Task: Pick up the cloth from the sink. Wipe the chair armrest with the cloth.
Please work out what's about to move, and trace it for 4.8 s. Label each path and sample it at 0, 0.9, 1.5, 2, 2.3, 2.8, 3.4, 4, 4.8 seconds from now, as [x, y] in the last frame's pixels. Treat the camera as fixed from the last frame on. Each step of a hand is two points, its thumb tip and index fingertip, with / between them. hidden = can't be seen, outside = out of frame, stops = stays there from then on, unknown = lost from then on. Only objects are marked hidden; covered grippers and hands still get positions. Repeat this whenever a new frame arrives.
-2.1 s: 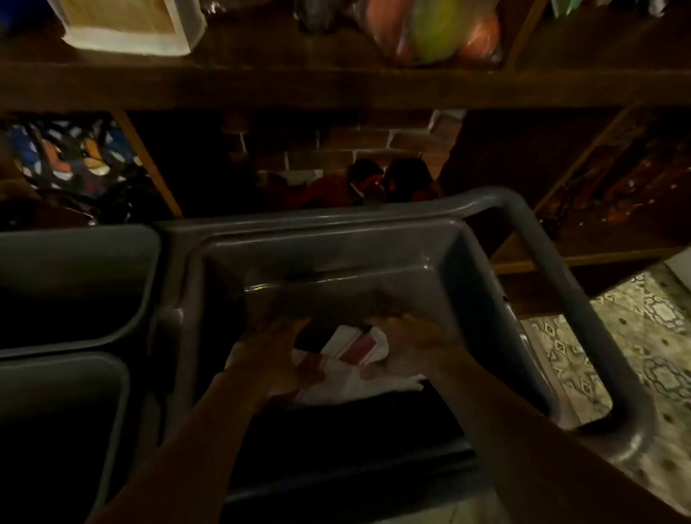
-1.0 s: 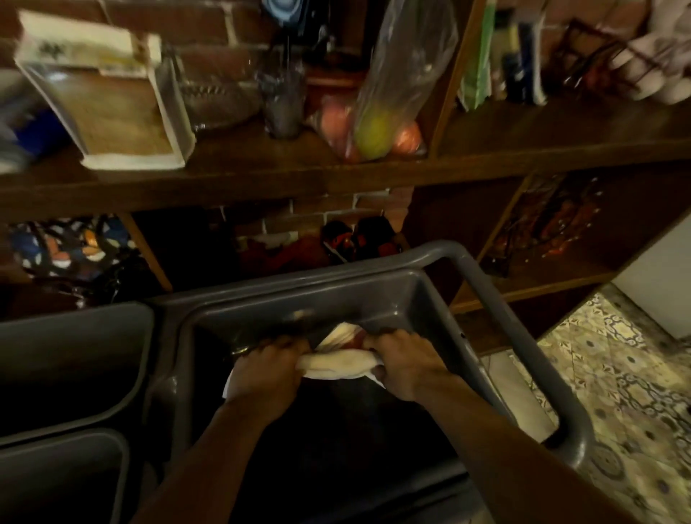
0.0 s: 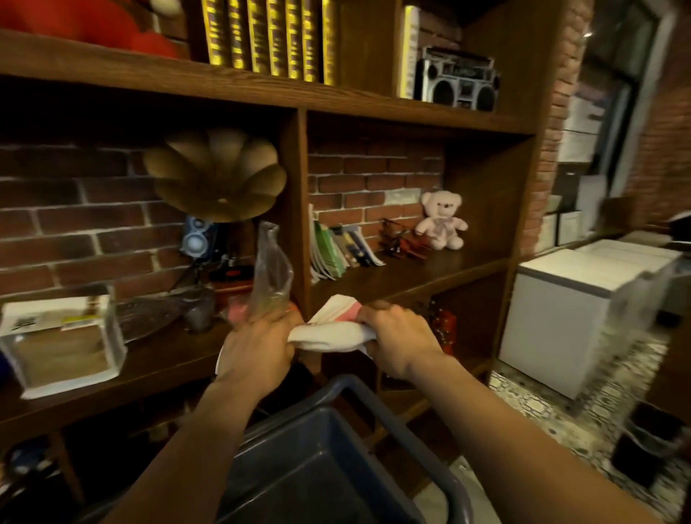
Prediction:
white cloth with pink stripe: [328, 330] [679, 480] outside outside outside outside outside outside outside
left hand: [294, 343]/[307, 320] [636, 465]/[647, 450] outside outside outside outside outside outside outside
right hand: [363, 344]/[354, 318] outside outside outside outside outside outside outside outside

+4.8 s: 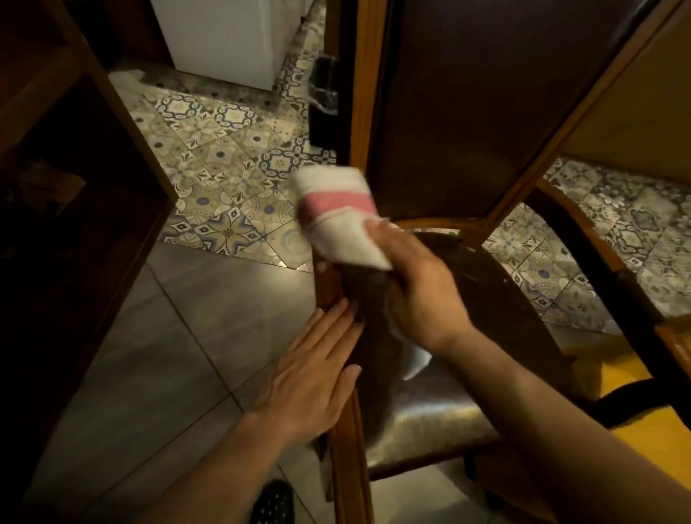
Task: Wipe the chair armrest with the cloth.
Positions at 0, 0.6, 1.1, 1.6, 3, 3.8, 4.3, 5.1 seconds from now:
white cloth with pink stripe: [348, 227] [303, 218] [305, 268] [331, 309] outside outside [666, 371] [663, 349]
left hand: [358, 362]/[360, 318] [354, 362]/[357, 310] [351, 354]/[354, 310] [352, 366]/[354, 336] [679, 299]/outside outside [669, 315]/[673, 289] [674, 312]/[671, 290]
right hand: [388, 279]/[371, 222] [338, 233]/[293, 193] [348, 280]/[303, 252] [370, 322]/[325, 299] outside outside [681, 400]/outside [679, 354]/[675, 322]

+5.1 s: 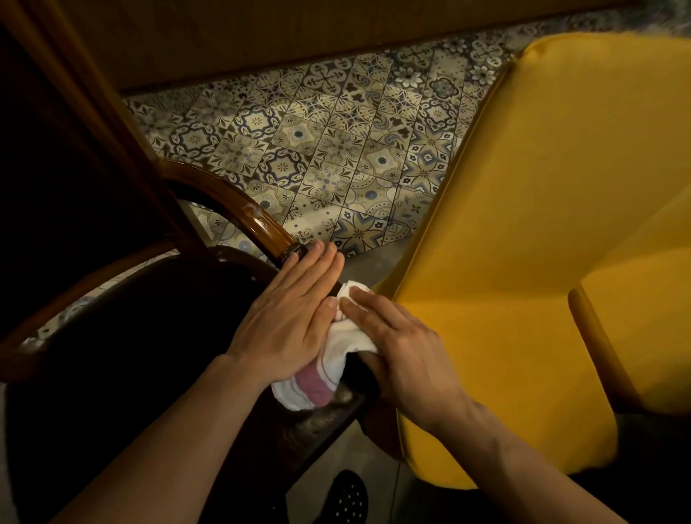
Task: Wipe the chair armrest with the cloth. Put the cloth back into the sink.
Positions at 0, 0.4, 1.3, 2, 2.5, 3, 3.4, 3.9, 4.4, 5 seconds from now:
white cloth with pink stripe: [333, 348] [383, 214] [180, 203] [241, 252] [269, 276] [291, 292] [359, 301] hidden hidden hidden
left hand: [331, 294]/[338, 253] [336, 295]/[339, 252] [335, 292]/[333, 250] [337, 296]/[336, 251] [322, 329]/[333, 298] [313, 337]/[288, 271] [310, 281]/[331, 260] unknown
right hand: [350, 345]/[342, 299] [420, 188]/[420, 194] [213, 188]/[183, 168] [268, 228]/[232, 210] [294, 256]/[259, 241] [304, 283]/[277, 271] [357, 338]/[369, 300] outside unknown

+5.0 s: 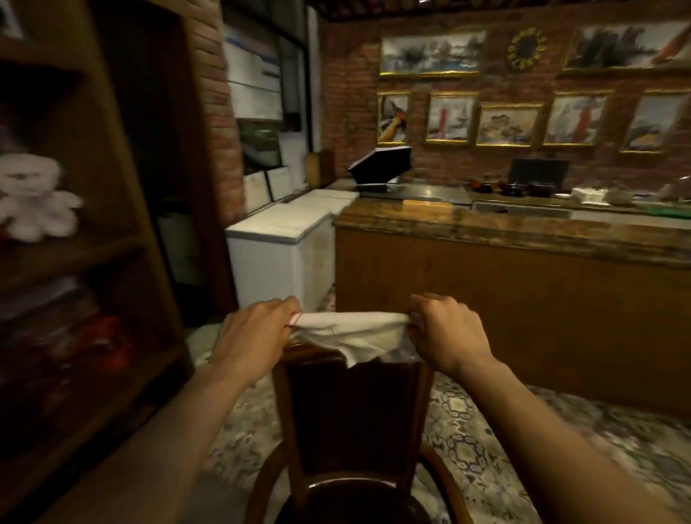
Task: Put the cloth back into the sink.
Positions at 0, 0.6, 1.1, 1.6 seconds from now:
white cloth with pink stripe: [352, 334] outside hidden hidden
left hand: [294, 327]/[295, 321] outside unknown
right hand: [406, 326]/[403, 315] outside unknown

